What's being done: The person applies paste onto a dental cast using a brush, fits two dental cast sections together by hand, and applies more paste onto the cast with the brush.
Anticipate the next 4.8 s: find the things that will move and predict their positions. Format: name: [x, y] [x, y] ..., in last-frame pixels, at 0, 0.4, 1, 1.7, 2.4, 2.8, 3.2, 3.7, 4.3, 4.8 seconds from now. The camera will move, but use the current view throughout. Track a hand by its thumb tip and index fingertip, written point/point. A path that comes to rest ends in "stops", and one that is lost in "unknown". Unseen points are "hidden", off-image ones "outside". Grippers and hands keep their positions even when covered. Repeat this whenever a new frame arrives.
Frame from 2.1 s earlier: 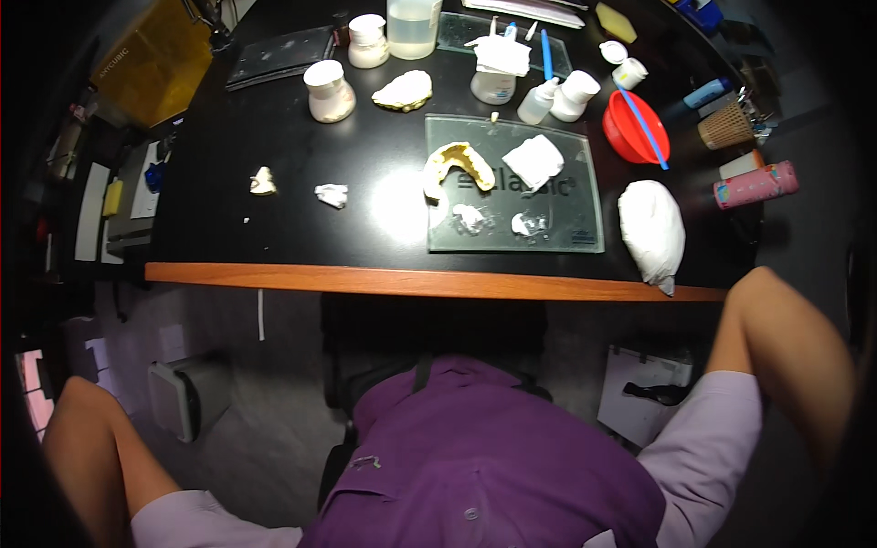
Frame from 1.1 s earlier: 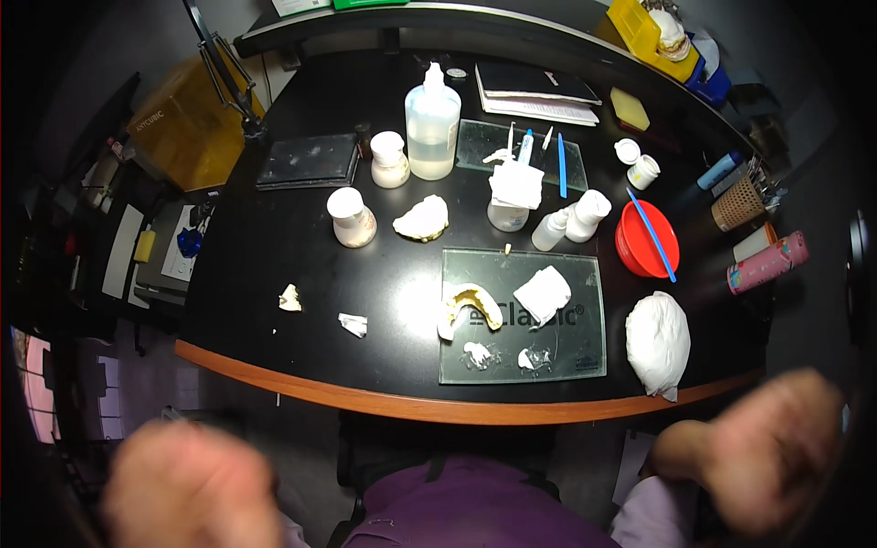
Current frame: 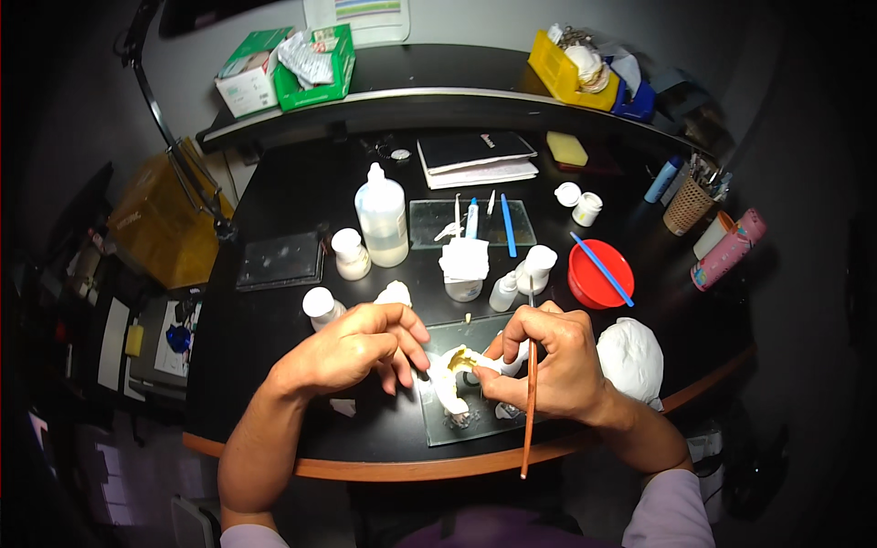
yellow horseshoe-shaped dental cast: [451, 370] [461, 399] [478, 360] [458, 321] [448, 307] [436, 308] [433, 311] [440, 313] [454, 364] [450, 362]
brush with red-brown wooden handle: [530, 381] [538, 374] [582, 345] [605, 339] [580, 377] [539, 460] [531, 460] [538, 456] [586, 394] [552, 414]
left hand: [394, 350]/[423, 338] [451, 340]/[473, 382] [457, 323]/[489, 344] [426, 297]/[456, 300] [410, 293]/[453, 294] [388, 298]/[430, 285] [392, 313]/[420, 308] [401, 319]/[419, 276] [430, 392]/[461, 300] [438, 400]/[476, 313]
right hand: [485, 372]/[517, 360] [492, 389]/[522, 369] [525, 313]/[544, 304] [568, 305]/[540, 280] [553, 349]/[553, 314] [509, 446]/[513, 441] [499, 444]/[502, 439] [504, 439]/[509, 437] [560, 395]/[554, 378] [509, 397]/[508, 387]

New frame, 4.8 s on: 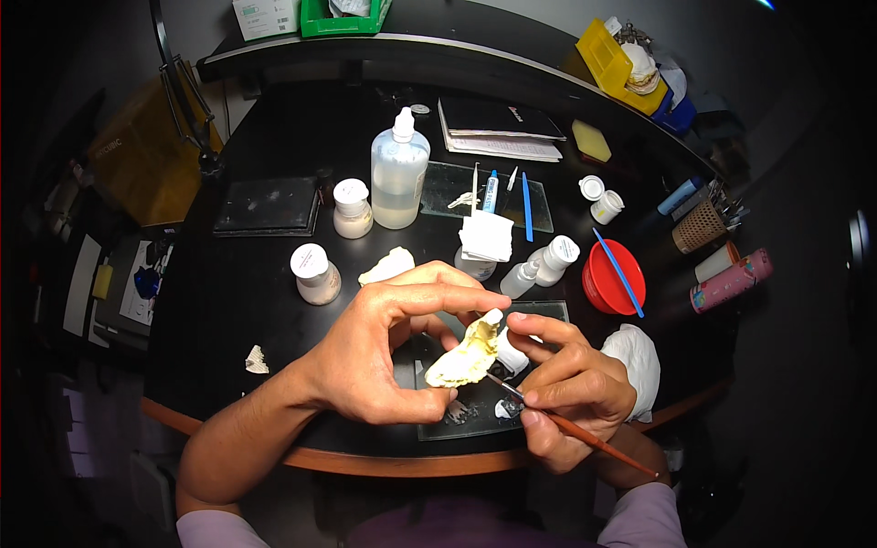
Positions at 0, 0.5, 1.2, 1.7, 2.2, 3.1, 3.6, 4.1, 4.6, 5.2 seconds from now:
brush with red-brown wooden handle: [570, 427] [556, 437] [551, 441] stops
left hand: [444, 397]/[502, 304] [441, 403]/[505, 317] [442, 406]/[507, 319] [444, 407]/[507, 320] [442, 408]/[509, 323] stops
right hand: [523, 402]/[529, 393] [506, 409]/[513, 405] [495, 423]/[510, 413] stops

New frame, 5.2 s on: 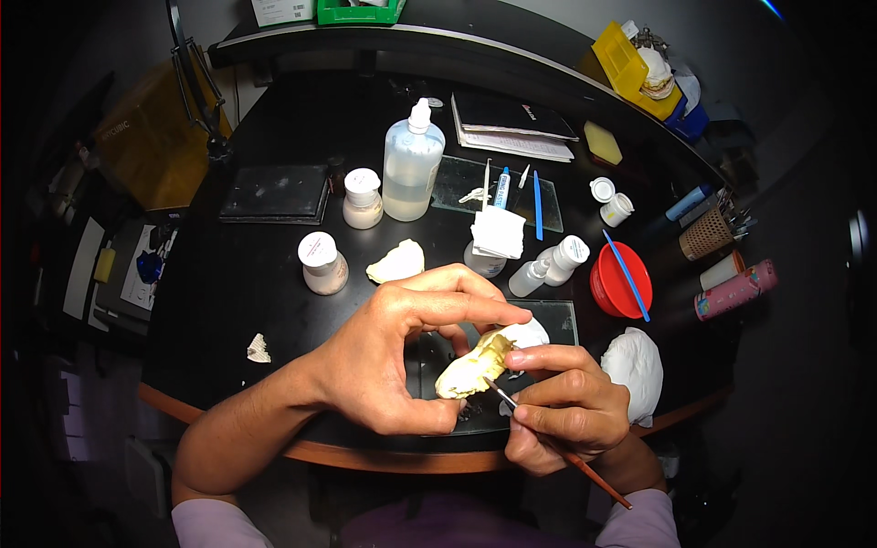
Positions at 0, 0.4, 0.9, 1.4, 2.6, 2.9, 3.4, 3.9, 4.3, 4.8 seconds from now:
yellow horseshoe-shaped dental cast: [476, 366] [476, 368] [475, 368] [474, 368] [473, 373] [473, 377] [476, 379] [475, 382] [476, 376] [462, 310]
brush with red-brown wooden handle: [558, 443] [558, 444] [557, 445] [556, 445] [565, 444] [569, 444] [580, 442] [581, 435] [602, 432] [565, 467]
left hand: [447, 405]/[522, 321] [448, 408]/[524, 323] [447, 407]/[523, 323] [445, 404]/[522, 321] [445, 408]/[523, 326] [452, 409]/[524, 335] [467, 408]/[531, 342] [485, 411]/[531, 347] [473, 406]/[525, 343] [441, 342]/[487, 255]

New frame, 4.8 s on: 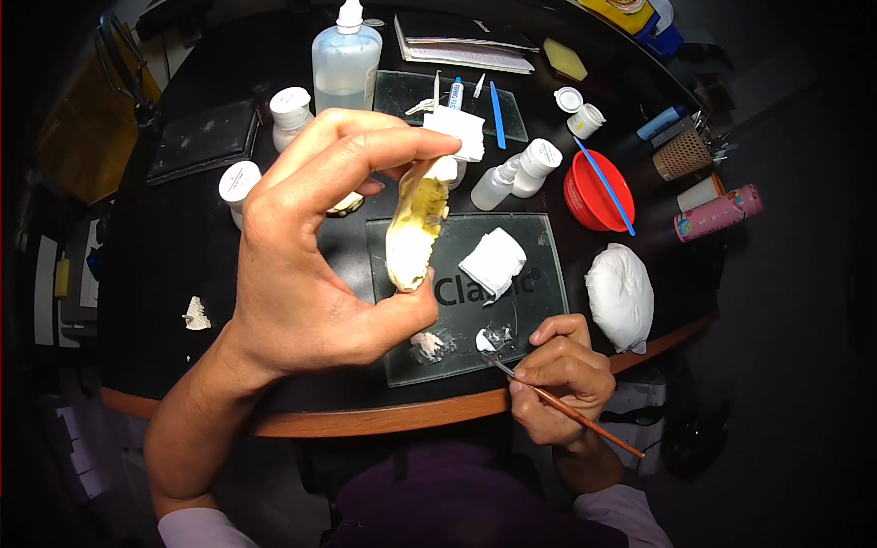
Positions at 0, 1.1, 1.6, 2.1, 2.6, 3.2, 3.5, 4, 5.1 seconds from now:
yellow horseshoe-shaped dental cast: [417, 222] [425, 227] [438, 267] [445, 273] [442, 280] [443, 280] [442, 281] hidden [446, 291]
brush with red-brown wooden handle: [562, 407] [528, 406] [613, 356] [597, 329] [588, 334] [586, 335] [584, 337] [592, 337] [595, 339]
left hand: [396, 268]/[441, 148] [409, 273]/[464, 153] [425, 306]/[477, 193] [431, 322]/[482, 202] [430, 325]/[483, 213] [432, 325]/[489, 213] [432, 326]/[493, 210] unknown
right hand: [517, 380]/[523, 382] [476, 378]/[477, 372] [540, 345]/[556, 324] [521, 307]/[529, 300] [509, 311]/[518, 305] [509, 311]/[515, 305] [507, 313]/[515, 307] [516, 313]/[523, 308] [518, 318]/[525, 313]

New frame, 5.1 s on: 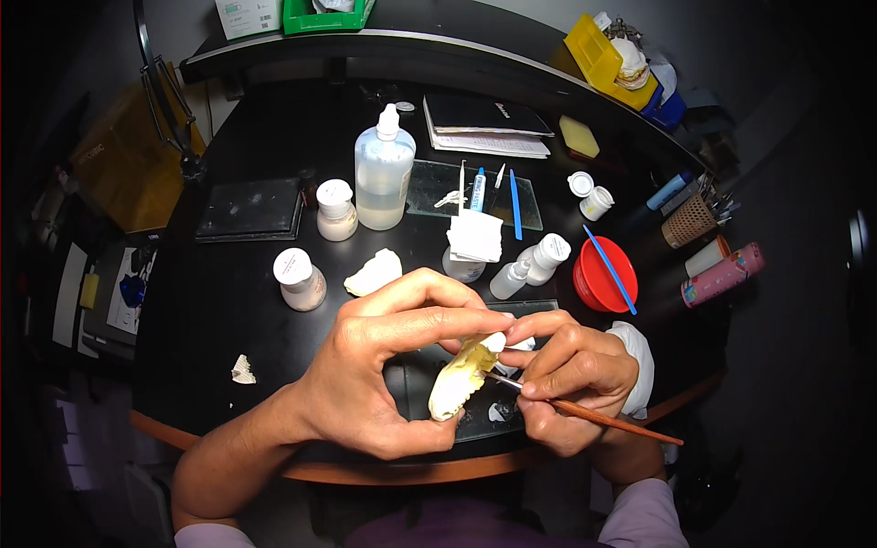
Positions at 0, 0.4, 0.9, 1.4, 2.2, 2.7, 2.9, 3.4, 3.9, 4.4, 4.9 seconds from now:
yellow horseshoe-shaped dental cast: [463, 375] [464, 374] [464, 374] [458, 361] [463, 343] [462, 347] [461, 350] [460, 359] [460, 345] [464, 378] [464, 383]
brush with red-brown wooden handle: [584, 412] [582, 412] [580, 417] [677, 300] [678, 394] [597, 414] [581, 412] [570, 417] [574, 438] [578, 422] [576, 426]
left hand: [450, 409]/[502, 324] [450, 411]/[500, 322] [451, 415]/[498, 320] [436, 403]/[485, 303] [446, 383]/[487, 290] [447, 388]/[485, 292] [448, 390]/[488, 297] [449, 397]/[493, 305] [449, 378]/[485, 289] [449, 410]/[504, 321] [447, 420]/[508, 326]
right hand: [522, 395]/[526, 393] [524, 396]/[527, 394] [524, 401]/[526, 398] [633, 275]/[637, 274] [653, 376]/[656, 376] [549, 398]/[552, 387] [530, 393]/[530, 382] [525, 400]/[532, 392] [525, 428]/[535, 417] [521, 405]/[531, 398] [518, 406]/[528, 405]

